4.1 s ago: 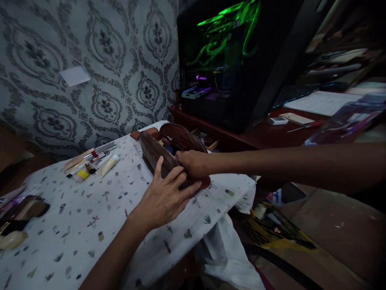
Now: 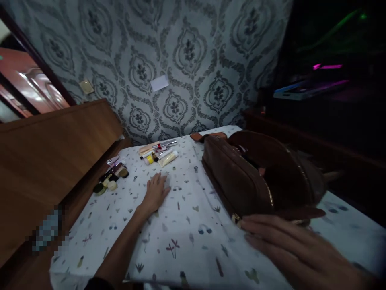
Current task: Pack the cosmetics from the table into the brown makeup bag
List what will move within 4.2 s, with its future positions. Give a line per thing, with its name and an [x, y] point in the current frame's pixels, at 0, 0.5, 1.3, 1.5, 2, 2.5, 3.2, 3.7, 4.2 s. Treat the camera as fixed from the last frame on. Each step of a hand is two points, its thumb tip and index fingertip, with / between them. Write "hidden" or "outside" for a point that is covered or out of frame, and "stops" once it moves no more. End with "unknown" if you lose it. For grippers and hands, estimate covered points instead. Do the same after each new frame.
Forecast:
small jar with yellow cap: [149, 160] [149, 160] [159, 171] [164, 172] [182, 178] [187, 198] [185, 209] [188, 217] [187, 216]
left hand: [168, 187]/[167, 178] [155, 170]/[149, 160] [152, 163]/[156, 166] [156, 164]/[159, 167] [182, 182]/[185, 178] [183, 193]/[187, 185] [187, 213]/[184, 188] unknown
right hand: [270, 249]/[240, 236] [186, 209]/[180, 212] [188, 206]/[184, 208] [191, 202]/[187, 204] [194, 199]/[190, 196] [190, 208]/[189, 192] [187, 220]/[185, 202] [186, 222]/[188, 206] [187, 224]/[188, 207]

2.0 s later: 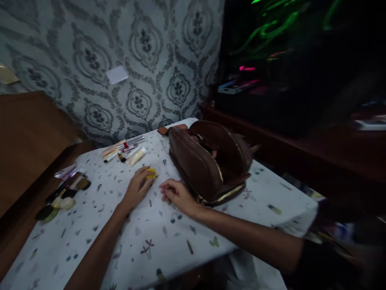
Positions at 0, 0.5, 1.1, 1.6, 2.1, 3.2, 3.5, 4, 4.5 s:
small jar with yellow cap: [151, 174] [158, 192] [157, 204] [160, 211] [160, 210] [222, 182] [235, 183] [241, 199] [223, 166]
left hand: [152, 178]/[155, 173] [153, 189]/[157, 179] [160, 207]/[154, 183] unknown
right hand: [164, 192]/[161, 189] [162, 201]/[159, 186] [160, 214]/[156, 197] [159, 216]/[159, 200] [160, 218]/[160, 200] [218, 195]/[207, 174] [236, 188]/[226, 175] [246, 211]/[234, 185] [222, 171]/[216, 157]

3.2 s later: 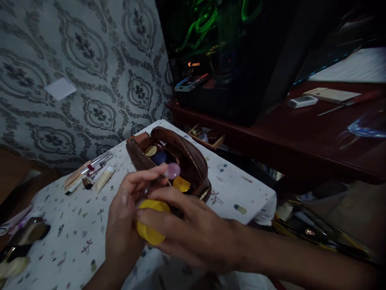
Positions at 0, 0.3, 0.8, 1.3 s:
small jar with yellow cap: [152, 222] [173, 213] [182, 230] [168, 185]
left hand: [128, 184]/[155, 177] [163, 188]/[178, 171] [154, 209]/[164, 200] [152, 214]/[159, 206]
right hand: [151, 239]/[134, 215] [170, 224]/[161, 206] [186, 247]/[174, 215] [167, 193]/[160, 176]

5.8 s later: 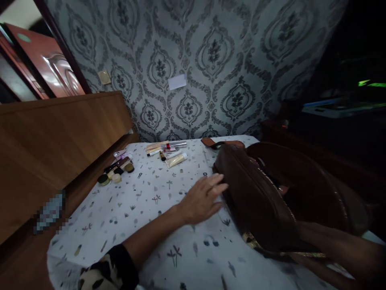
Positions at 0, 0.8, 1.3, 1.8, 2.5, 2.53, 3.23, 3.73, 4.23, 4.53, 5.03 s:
dark red bottle with white cap: [122, 162] [122, 162] [122, 162] [122, 162] [123, 161] [123, 161] [129, 159] [128, 160] [139, 156] [145, 157] [150, 162]
left hand: [224, 205]/[226, 186] [162, 168]/[160, 160] [139, 167]/[132, 161] [138, 167]/[130, 162] [129, 162]/[123, 160] [129, 162]/[122, 160] [142, 165]/[140, 160] [140, 162]/[138, 161] [145, 161]/[143, 157] [149, 158]/[145, 156] [149, 165]/[149, 161]

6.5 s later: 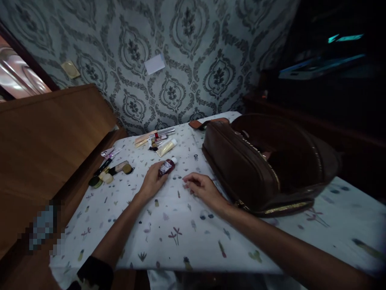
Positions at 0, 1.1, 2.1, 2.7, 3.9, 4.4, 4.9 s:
dark red bottle with white cap: [166, 168] [182, 182] [192, 180] [189, 182] [197, 187] [279, 157] [299, 147]
left hand: [166, 174]/[166, 163] [184, 189]/[180, 172] [189, 179]/[185, 185] [188, 165]/[188, 174] [232, 155]/[245, 160] [235, 174]/[251, 158] [246, 181]/[251, 167]
right hand: [186, 184]/[183, 181] [188, 177]/[190, 173] [190, 179]/[192, 175] [185, 185]/[187, 175] [188, 192]/[190, 180] [296, 145]/[290, 143] [291, 141]/[290, 136]

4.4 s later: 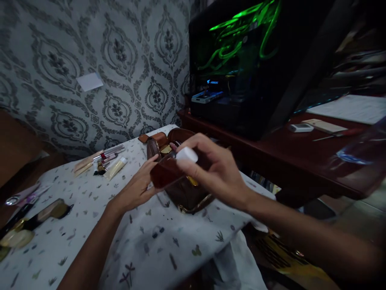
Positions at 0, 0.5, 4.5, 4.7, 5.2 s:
dark red bottle with white cap: [172, 169] [192, 154] [178, 168] [178, 168] hidden
left hand: [165, 183]/[174, 167] [173, 187]/[177, 173] [94, 195]/[85, 183] [77, 201]/[60, 198] [74, 206]/[64, 204]
right hand: [176, 160]/[178, 157] [190, 150]/[191, 146] [161, 222]/[158, 220] [128, 230]/[132, 237] [111, 228]/[127, 234]

